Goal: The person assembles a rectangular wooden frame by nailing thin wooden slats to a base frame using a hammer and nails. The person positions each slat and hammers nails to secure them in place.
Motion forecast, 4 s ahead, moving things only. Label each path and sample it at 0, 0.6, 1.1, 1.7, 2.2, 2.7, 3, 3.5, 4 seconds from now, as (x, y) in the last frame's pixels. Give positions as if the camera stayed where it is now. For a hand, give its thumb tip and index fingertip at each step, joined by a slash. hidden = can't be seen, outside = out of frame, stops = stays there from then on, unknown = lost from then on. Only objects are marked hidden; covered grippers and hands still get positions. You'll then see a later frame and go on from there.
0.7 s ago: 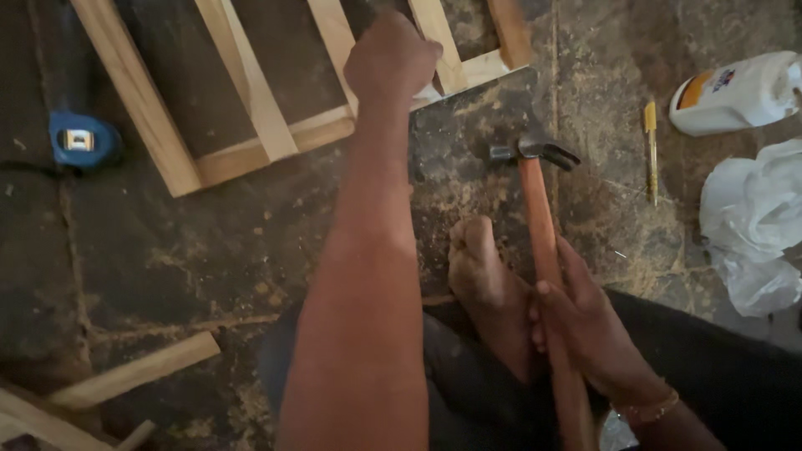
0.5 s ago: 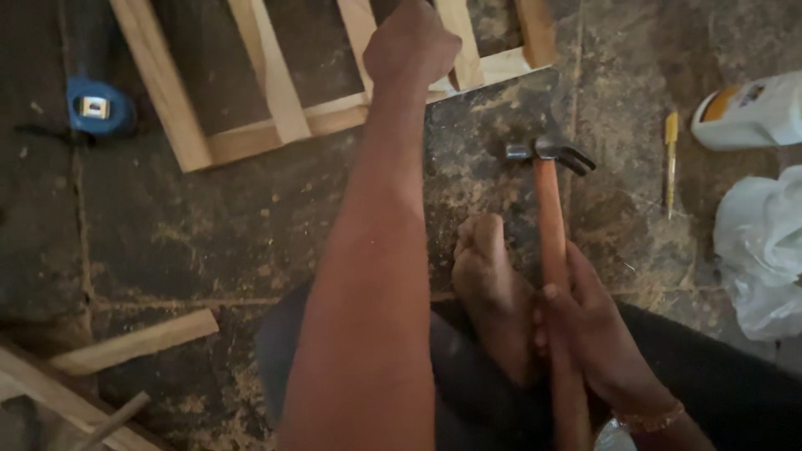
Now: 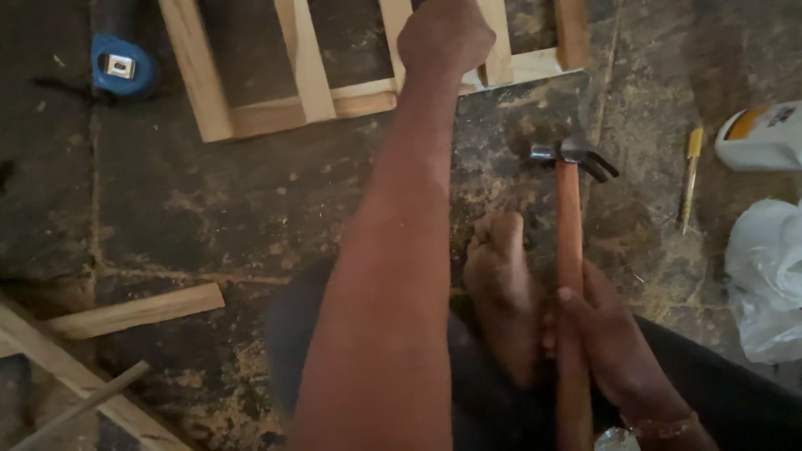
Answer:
claw hammer with wooden handle: (570, 253) (580, 250) (626, 209) (637, 142) (614, 148) (643, 128) (627, 141) (656, 121) (627, 131)
left hand: (470, 29)/(466, 18) (472, 33)/(465, 20) (477, 40)/outside (481, 40)/(464, 34) stops
right hand: (559, 284)/(551, 267) (568, 287)/(566, 263) (597, 258)/(615, 211) (607, 195)/(625, 127) (616, 198)/(621, 138) (625, 194)/(647, 132) (618, 198)/(629, 134) (619, 197)/(648, 134) (606, 189)/(633, 134)

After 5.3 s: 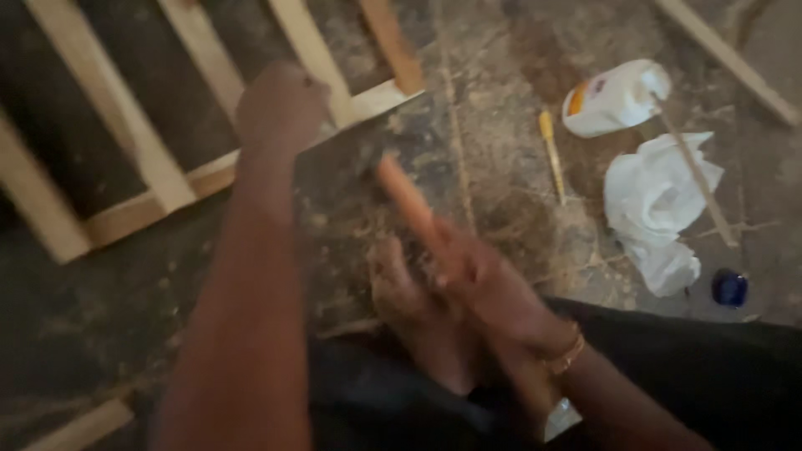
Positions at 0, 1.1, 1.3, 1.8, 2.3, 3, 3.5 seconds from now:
claw hammer with wooden handle: (449, 257) (507, 280) (507, 280) (507, 280) (510, 244) (486, 148) (459, 155)
small metal nail: hidden hidden (460, 168) (328, 99) hidden hidden hidden
left hand: (338, 94)/(313, 83) (433, 154)/(433, 145) (461, 176)/(461, 166) (347, 88)/(346, 83) (336, 101)/(334, 98) stops
right hand: (444, 273)/(443, 210) (504, 181)/(501, 185) (469, 170)/(463, 165) (438, 232)/(442, 221) (463, 308)/(457, 301) (467, 224)/(475, 156) (458, 206)/(454, 156)

